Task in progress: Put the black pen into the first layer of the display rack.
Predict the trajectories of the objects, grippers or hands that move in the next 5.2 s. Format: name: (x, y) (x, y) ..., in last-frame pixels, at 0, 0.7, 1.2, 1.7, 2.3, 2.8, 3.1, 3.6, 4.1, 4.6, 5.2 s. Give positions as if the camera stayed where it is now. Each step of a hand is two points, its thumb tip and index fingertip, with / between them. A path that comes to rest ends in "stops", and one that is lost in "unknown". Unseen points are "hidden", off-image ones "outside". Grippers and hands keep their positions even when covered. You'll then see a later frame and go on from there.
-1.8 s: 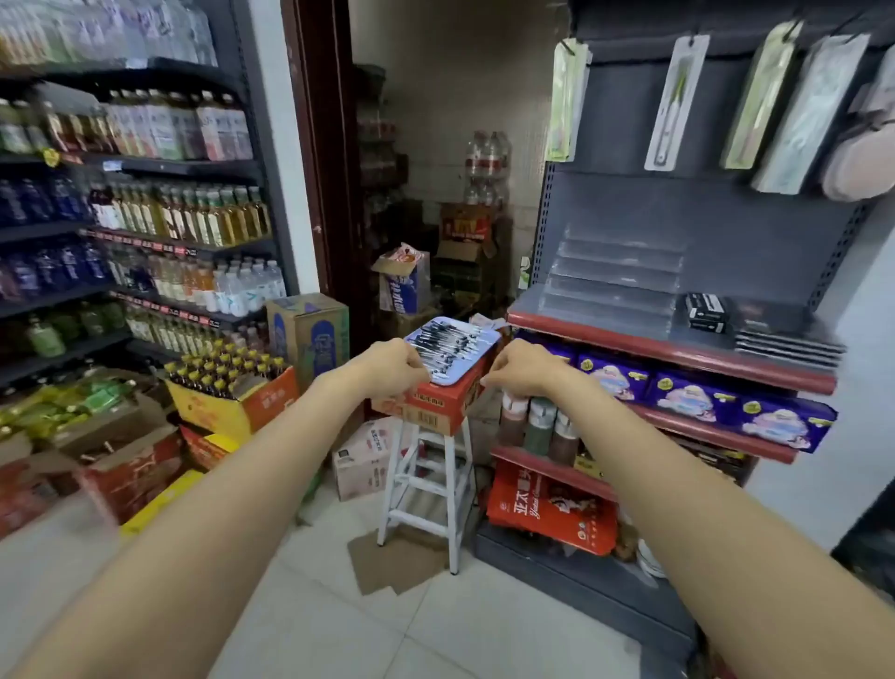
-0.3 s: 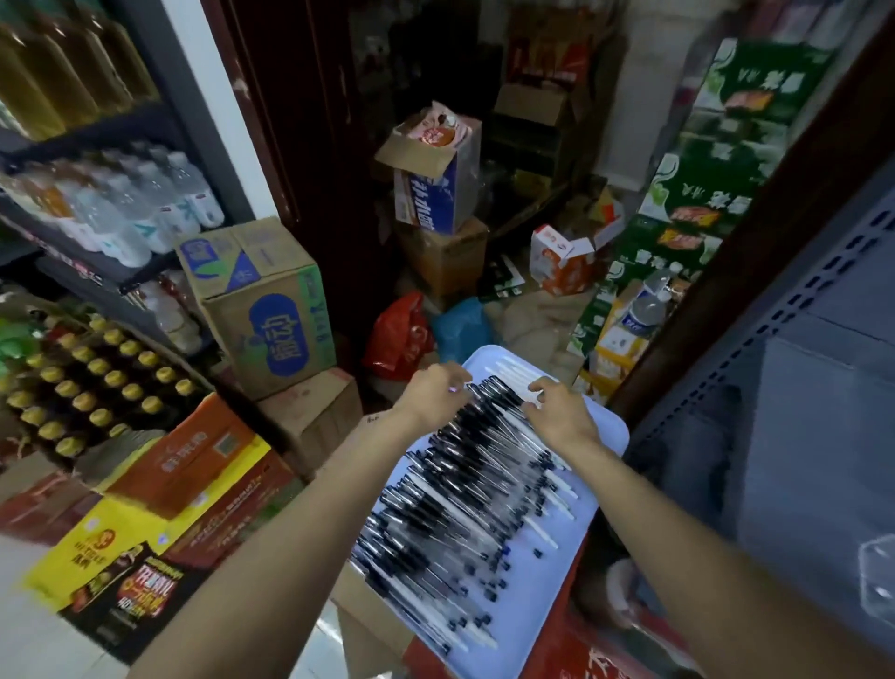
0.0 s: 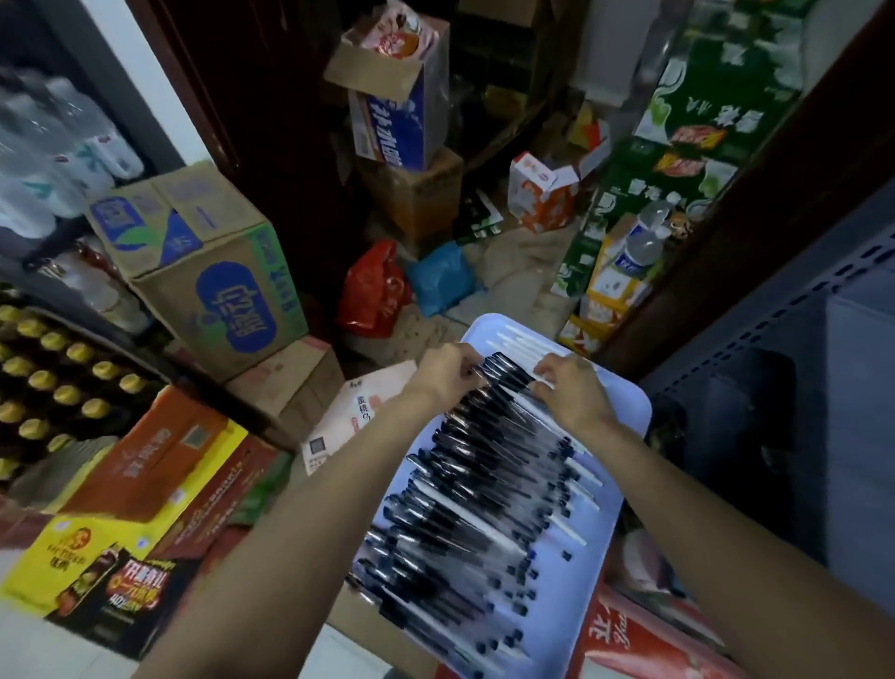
black gel pen: hidden (516, 349) (793, 286) hidden hidden hidden hidden hidden hidden hidden hidden
black gel pen: hidden (492, 375) (664, 272) outside outside outside outside outside outside outside outside
left hand: (479, 381)/(477, 360) (477, 328)/(487, 335) (646, 283)/(674, 242) outside outside outside outside outside outside outside outside
right hand: (532, 383)/(537, 370) (531, 362)/(534, 358) (714, 271)/(772, 225) unknown

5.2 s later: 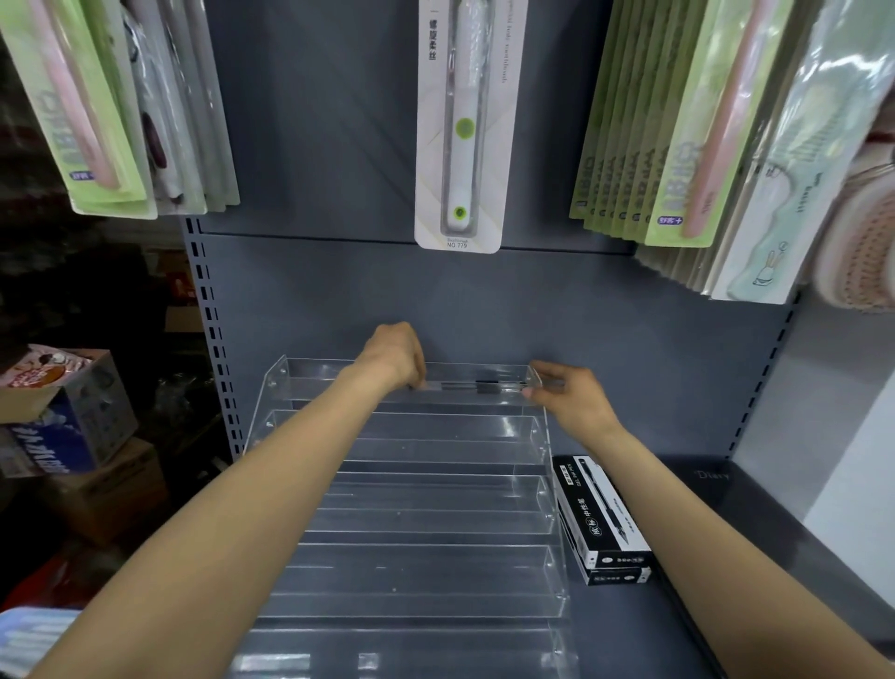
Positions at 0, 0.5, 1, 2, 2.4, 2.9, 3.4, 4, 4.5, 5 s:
black gel pen: hidden hidden hidden hidden outside outside (237, 372) (322, 375) (323, 383) (332, 378)
black gel pen: hidden hidden hidden hidden hidden outside (246, 357) (277, 347) (276, 363) (443, 370)
left hand: (418, 385)/(421, 376) (381, 361)/(381, 354) outside outside outside outside (275, 366)/(275, 377) (274, 353)/(281, 344) (276, 365)/(288, 358) (434, 367)/(442, 364)
right hand: (521, 391)/(532, 360) (428, 369)/(424, 352) outside outside/(35, 677) (31, 674)/outside outside (327, 365)/(328, 358) (384, 369)/(387, 369) (388, 380)/(385, 380) (519, 375)/(538, 350)

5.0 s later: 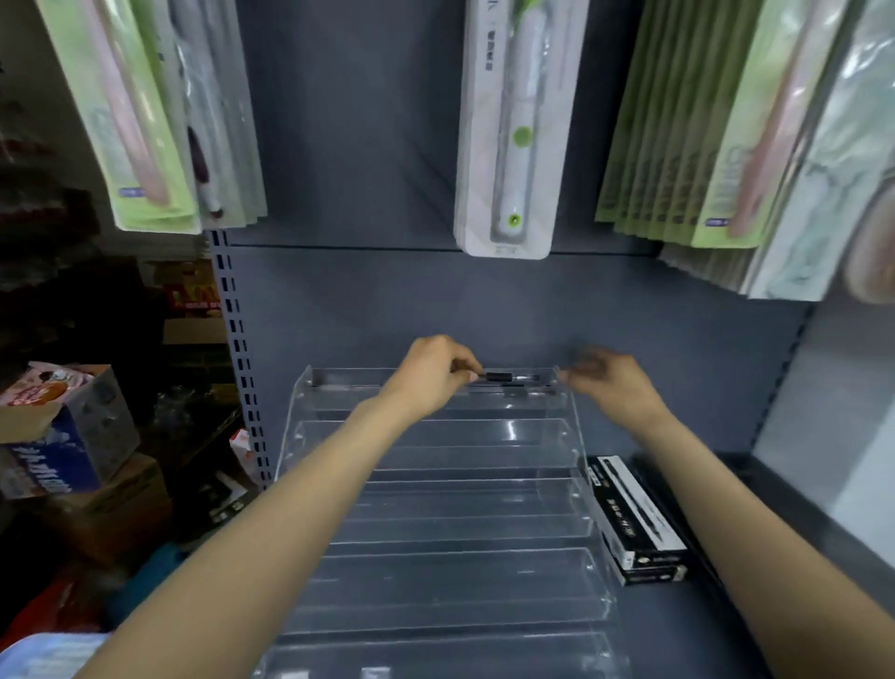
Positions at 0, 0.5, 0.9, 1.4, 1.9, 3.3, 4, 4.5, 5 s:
black gel pen: (487, 377) (522, 389) (526, 390) (499, 393) hidden hidden hidden hidden hidden
black gel pen: hidden hidden hidden hidden hidden outside (222, 445) (491, 378) (503, 396)
black gel pen: hidden hidden hidden hidden hidden outside (205, 442) (405, 367) (427, 369)
left hand: (472, 373)/(479, 370) (502, 391)/(504, 383) (508, 391)/(507, 381) (289, 399)/(294, 397) outside outside (230, 460)/(194, 485) (428, 378)/(428, 384) (448, 383)/(446, 383)
right hand: (556, 379)/(572, 353) (563, 409)/(562, 377) (566, 406)/(571, 382) (351, 418)/(341, 404) outside outside (252, 430)/(256, 387) (547, 379)/(544, 370) (566, 400)/(580, 376)

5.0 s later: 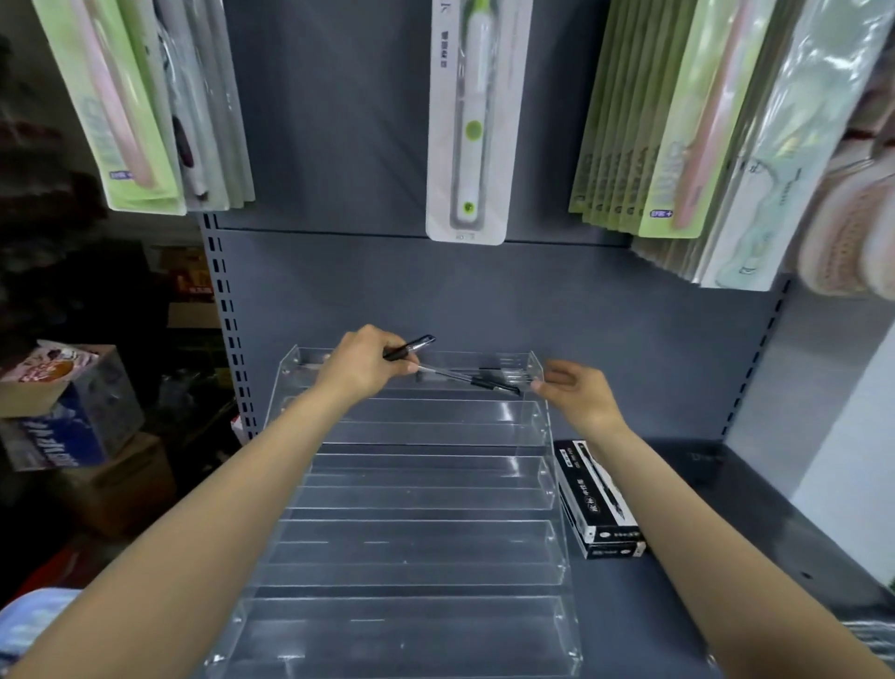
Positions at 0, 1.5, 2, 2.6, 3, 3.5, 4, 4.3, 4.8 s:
black gel pen: (399, 351) (437, 358) (487, 358) (490, 365) hidden hidden hidden hidden hidden
left hand: (418, 365)/(416, 365) (455, 363)/(429, 379) (477, 359)/(485, 354) (478, 357)/(487, 355) (430, 364)/(434, 349) outside outside outside outside
right hand: (530, 384)/(547, 362) (537, 387)/(533, 369) (531, 377)/(530, 362) (535, 380)/(532, 367) (458, 360)/(454, 343) outside outside outside outside

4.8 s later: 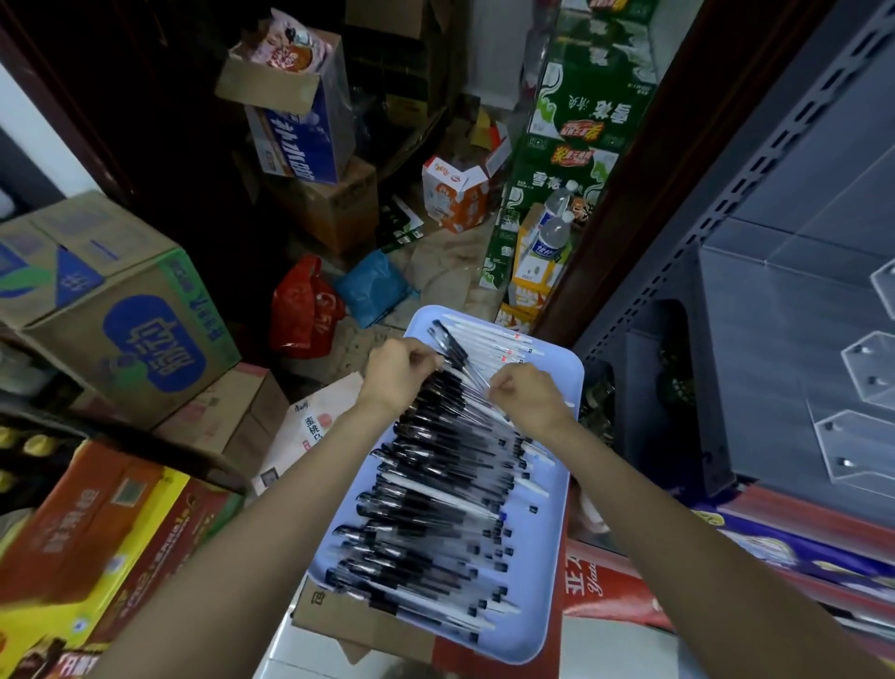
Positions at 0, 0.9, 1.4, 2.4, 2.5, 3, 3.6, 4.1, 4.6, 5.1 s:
black gel pen: (463, 360) outside outside outside outside hidden hidden hidden hidden hidden
black gel pen: (454, 368) outside outside outside outside outside outside outside outside outside
left hand: (442, 357)/(438, 363) outside outside outside outside outside outside outside outside outside
right hand: (489, 389)/(491, 402) outside outside outside outside outside outside outside outside outside

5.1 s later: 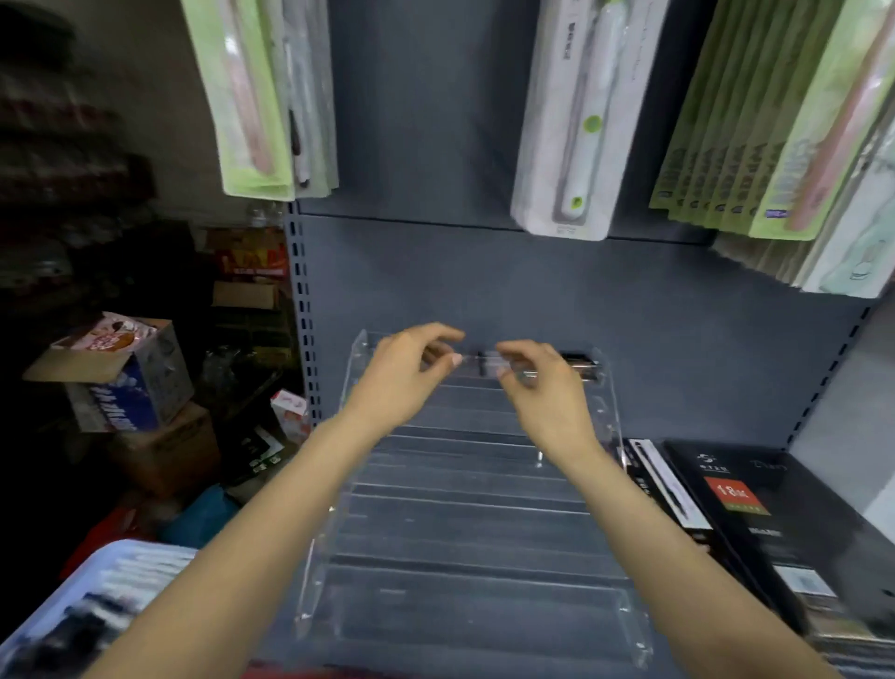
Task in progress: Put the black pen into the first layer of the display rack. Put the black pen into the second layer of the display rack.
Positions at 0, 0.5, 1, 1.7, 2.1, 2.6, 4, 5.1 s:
black gel pen: hidden hidden hidden (14, 635) (24, 540) (211, 427) (530, 362) (540, 357)
black gel pen: hidden hidden hidden hidden (23, 521) (200, 419) (455, 343) (410, 353)
left hand: (458, 353)/(466, 335) (31, 586)/(55, 568) outside/(33, 650) outside (42, 508)/(49, 518) (234, 429)/(207, 449) (452, 344)/(461, 337) (353, 342)/(341, 324)
right hand: (501, 370)/(493, 347) (68, 585)/(72, 562) outside/(102, 672) (59, 644)/(78, 634) (57, 574)/(77, 561) (254, 425)/(234, 417) (562, 360)/(554, 359) (452, 343)/(448, 341)

